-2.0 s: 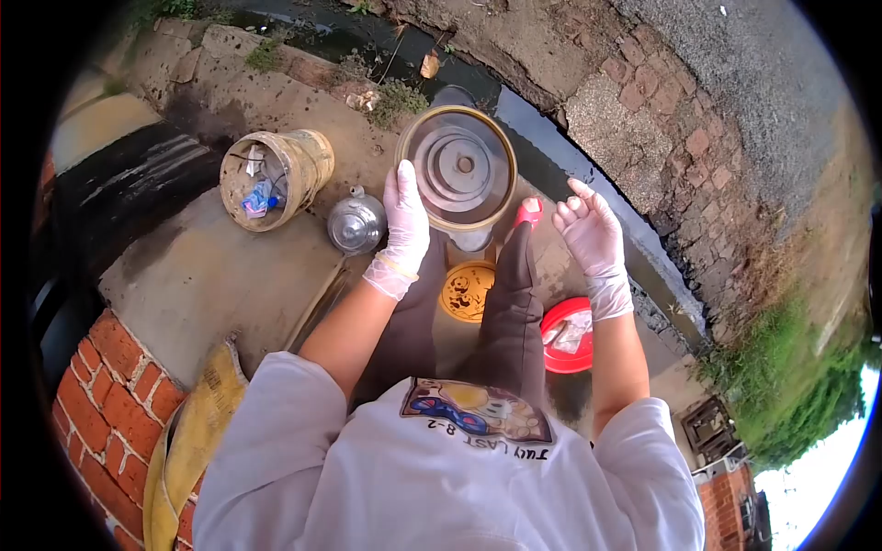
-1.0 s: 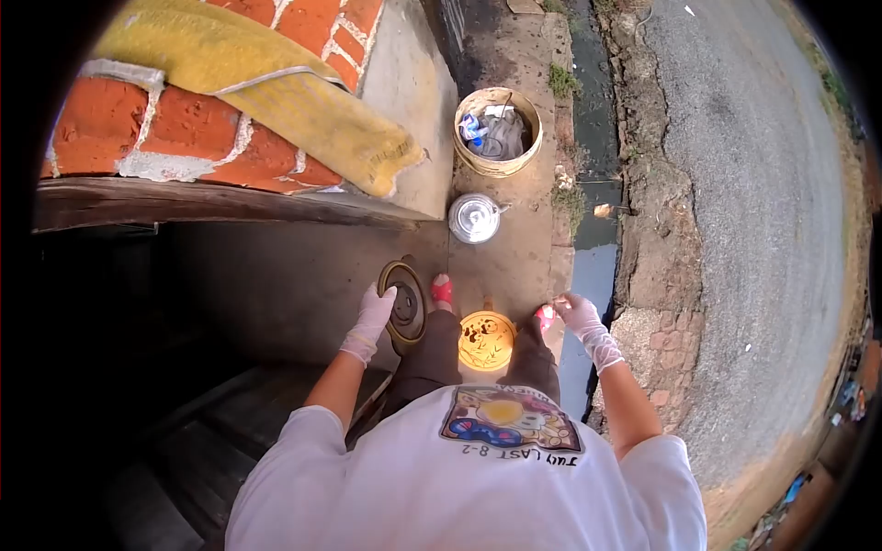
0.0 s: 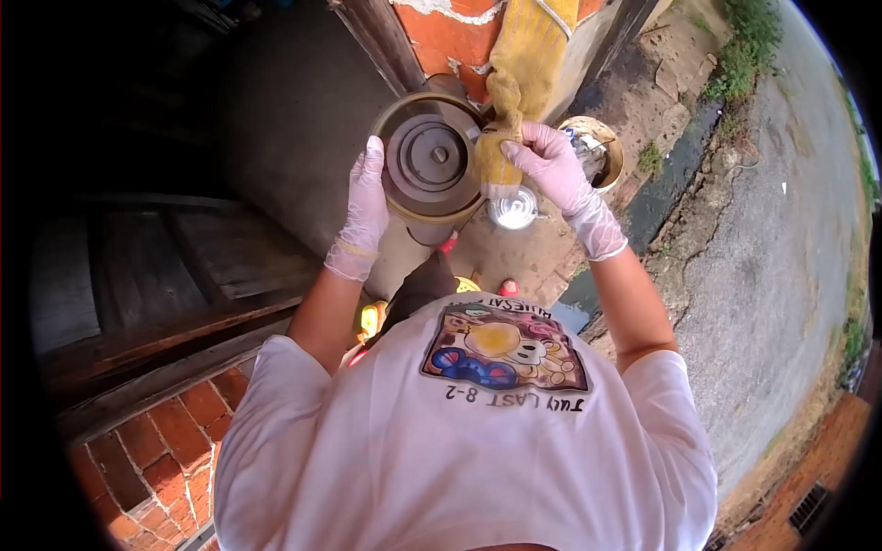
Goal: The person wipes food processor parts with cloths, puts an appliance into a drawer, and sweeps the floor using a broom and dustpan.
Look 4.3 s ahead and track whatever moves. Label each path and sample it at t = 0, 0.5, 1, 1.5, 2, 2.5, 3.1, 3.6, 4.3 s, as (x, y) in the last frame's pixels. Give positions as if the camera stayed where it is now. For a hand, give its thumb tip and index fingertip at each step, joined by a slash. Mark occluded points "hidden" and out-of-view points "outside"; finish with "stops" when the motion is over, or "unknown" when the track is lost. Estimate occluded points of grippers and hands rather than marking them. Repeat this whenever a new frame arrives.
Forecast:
round translucent brown food processor lid: (431, 157) (433, 69) (413, 96) (463, 74) (465, 113) (489, 128) (527, 95) (557, 173) (541, 171)
yellow towel: (521, 76) (521, 59) (546, 34) (559, 77) (556, 33) (575, 72) (586, 53) (551, 12) (535, 13)
left hand: (373, 141)/(393, 140) (376, 98)/(394, 82) (333, 72)/(362, 62) (386, 76)/(405, 66) (387, 55)/(424, 61) (418, 65)/(453, 73) (473, 38)/(481, 38) (525, 225)/(561, 229) (458, 94)/(484, 95)
right hand: (506, 147)/(504, 143) (441, 162)/(424, 138) (508, 140)/(501, 117) (453, 203)/(432, 172) (557, 118)/(541, 95) (620, 143)/(616, 109) (581, 138)/(576, 120) (666, 138)/(612, 120) (670, 140)/(644, 134)

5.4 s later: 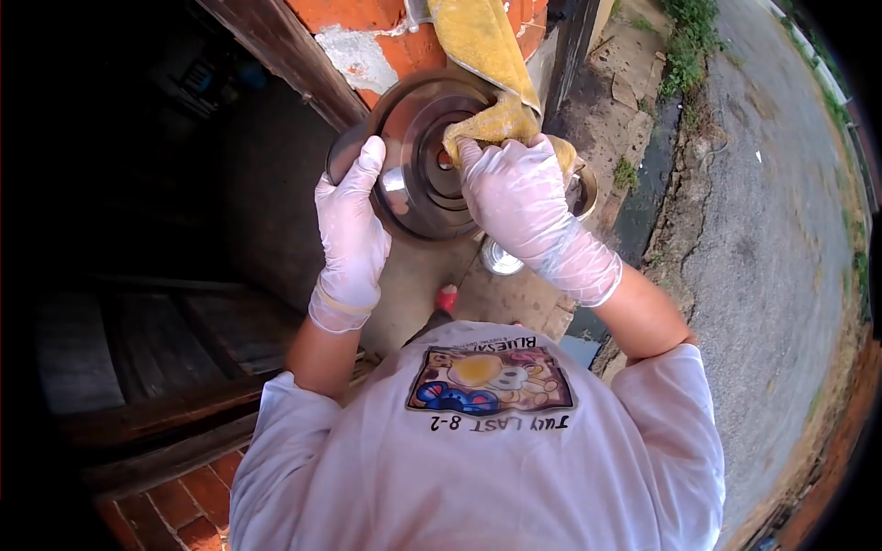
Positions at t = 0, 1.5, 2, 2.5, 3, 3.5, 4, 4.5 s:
round translucent brown food processor lid: (438, 156) (402, 132) (376, 123) (380, 101) (357, 87) (365, 85) (363, 112) (306, 213)
yellow towel: (493, 76) (493, 90) (464, 68) (409, 197) (560, 151) (477, 172) (426, 168) (501, 185)
left hand: (373, 141)/(380, 135) (299, 137)/(322, 126) (325, 145)/(329, 124) (285, 161)/(303, 126) (211, 148)/(242, 102) (237, 163)/(258, 112) (297, 155)/(301, 121) (242, 221)/(247, 218)
right hand: (484, 170)/(481, 156) (546, 130)/(530, 96) (452, 143)/(441, 112) (406, 150)/(397, 160) (655, 102)/(613, 66) (523, 159)/(515, 122) (440, 157)/(432, 126) (586, 172)/(579, 161)

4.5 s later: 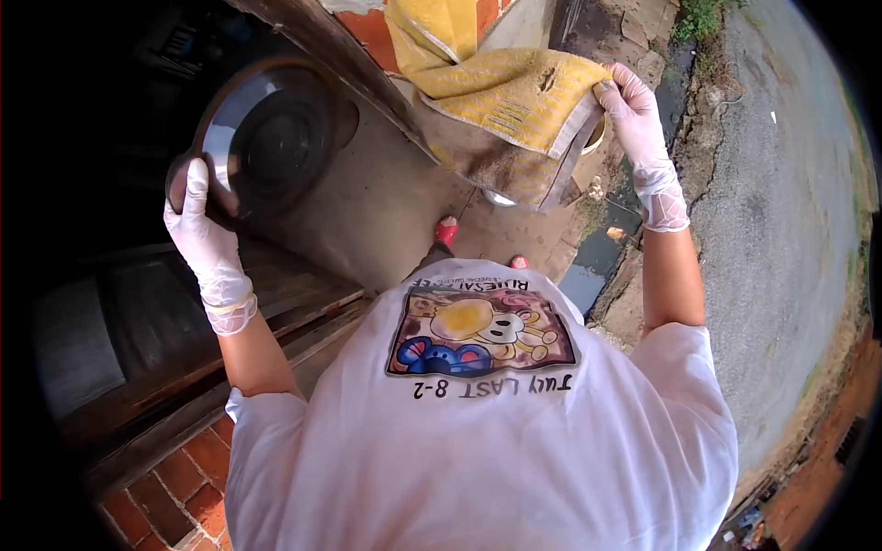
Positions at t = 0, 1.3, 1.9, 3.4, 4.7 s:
round translucent brown food processor lid: (269, 142) (315, 243) (345, 277) (247, 263) (202, 118)
yellow towel: (499, 103) (581, 58) (581, 58) (581, 58) hidden
metal kettle: (499, 198) (499, 198) (491, 187) (344, 151) (362, 21)
left hand: (198, 162)/(205, 159) (304, 250)/(304, 247) (334, 282)/(336, 286) (239, 270)/(241, 271) (194, 116)/(194, 120)
right hand: (598, 87)/(590, 74) (502, 211)/(507, 213) (482, 178)/(486, 178) (360, 138)/(371, 137) (357, 33)/(356, 37)

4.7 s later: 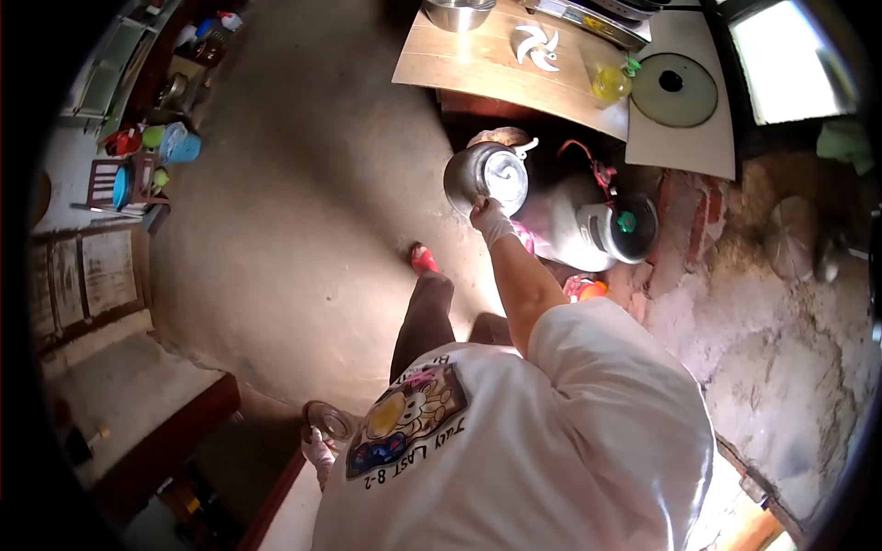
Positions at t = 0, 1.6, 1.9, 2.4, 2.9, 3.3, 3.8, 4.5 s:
round translucent brown food processor lid: (328, 422) (212, 210) (194, 244) (175, 191) (192, 118) (232, 24) outside outside
metal kettle: (487, 180) (508, 146) stops
left hand: (312, 425)/(312, 427) (206, 229)/(209, 234) (194, 249)/(195, 249) (172, 205)/(175, 203) (184, 130)/(187, 130) (232, 23)/(236, 23) outside outside
right hand: (474, 194)/(471, 201) (441, 163)/(441, 170) (354, 127)/(358, 134) (315, 70)/(317, 78) (402, 63)/(401, 71) (403, 95)/(399, 102) (488, 78)/(488, 85) (549, 50)/(549, 57)

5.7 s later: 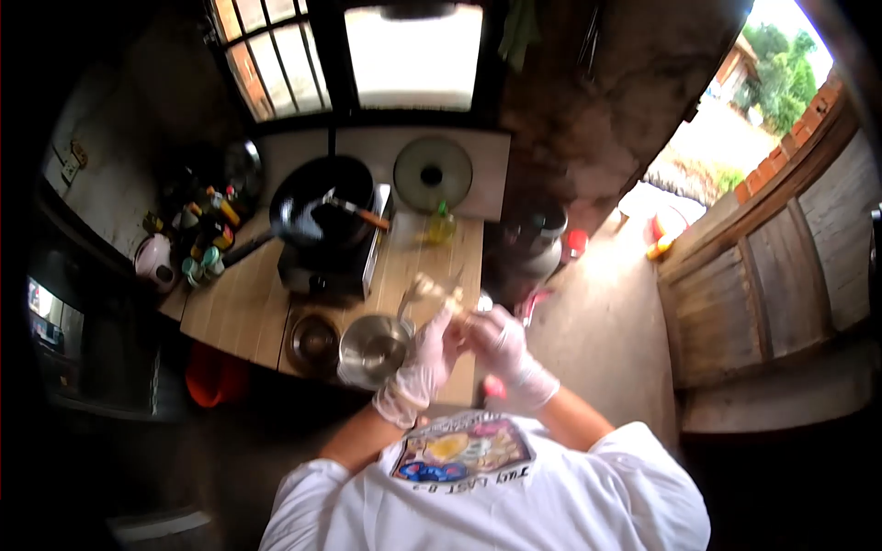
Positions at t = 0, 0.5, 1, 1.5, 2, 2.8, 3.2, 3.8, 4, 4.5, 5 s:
food processor blade with white shaft: (441, 296) (438, 296) (420, 335) (425, 278) (495, 244) (545, 247) (555, 255) (522, 251) (533, 253) (481, 289) (465, 283)
green cloth: (518, 30) (518, 30) (511, 24) (580, 32) (580, 188) (576, 221) (585, 259) (584, 256) (562, 250) (564, 250) (507, 281)
left hand: (444, 307)/(460, 304) (450, 302)/(465, 308) (451, 347)/(468, 348) (450, 299)/(469, 297) (514, 260)/(528, 266) (556, 264)/(572, 284) (565, 274)/(580, 295) (539, 269)/(558, 285) (547, 270)/(566, 286) (490, 300)/(507, 317) (486, 299)/(496, 308)
right hand: (469, 334)/(464, 320) (553, 201)/(547, 194) (519, 18)/(523, 24) outside (606, 174)/(583, 156) (586, 198)/(570, 199) (585, 241)/(573, 240) (601, 261)/(582, 241) (567, 265)/(561, 241) (564, 240)/(565, 226) (506, 289)/(504, 271)

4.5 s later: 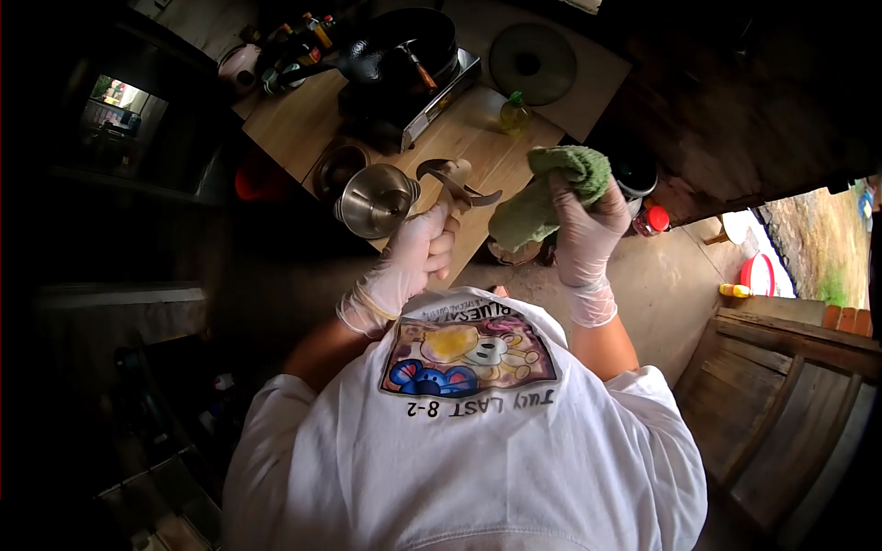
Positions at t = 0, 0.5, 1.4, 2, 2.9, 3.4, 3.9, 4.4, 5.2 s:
food processor blade with white shaft: (455, 186) (447, 171) (453, 176) (466, 177) (474, 186) (465, 209) (363, 201) (371, 196) (304, 223)
green cloth: (554, 190) (461, 184) (528, 161) (483, 191) (484, 187) (495, 189) (558, 200) (507, 206) (398, 232)
left hand: (443, 200)/(454, 230) (449, 199)/(459, 214) (447, 202)/(431, 205) (455, 203)/(442, 201) (459, 209)/(450, 213) (448, 231)/(445, 228) (359, 218)/(352, 225) (370, 201)/(373, 213) (317, 238)/(320, 233)
right hand: (554, 176)/(567, 159) (462, 197)/(470, 176) (528, 158)/(528, 142) (485, 181)/(494, 167) (494, 188)/(504, 168) (512, 167)/(525, 151) (573, 188)/(581, 176) (546, 206)/(550, 197) (397, 210)/(413, 230)

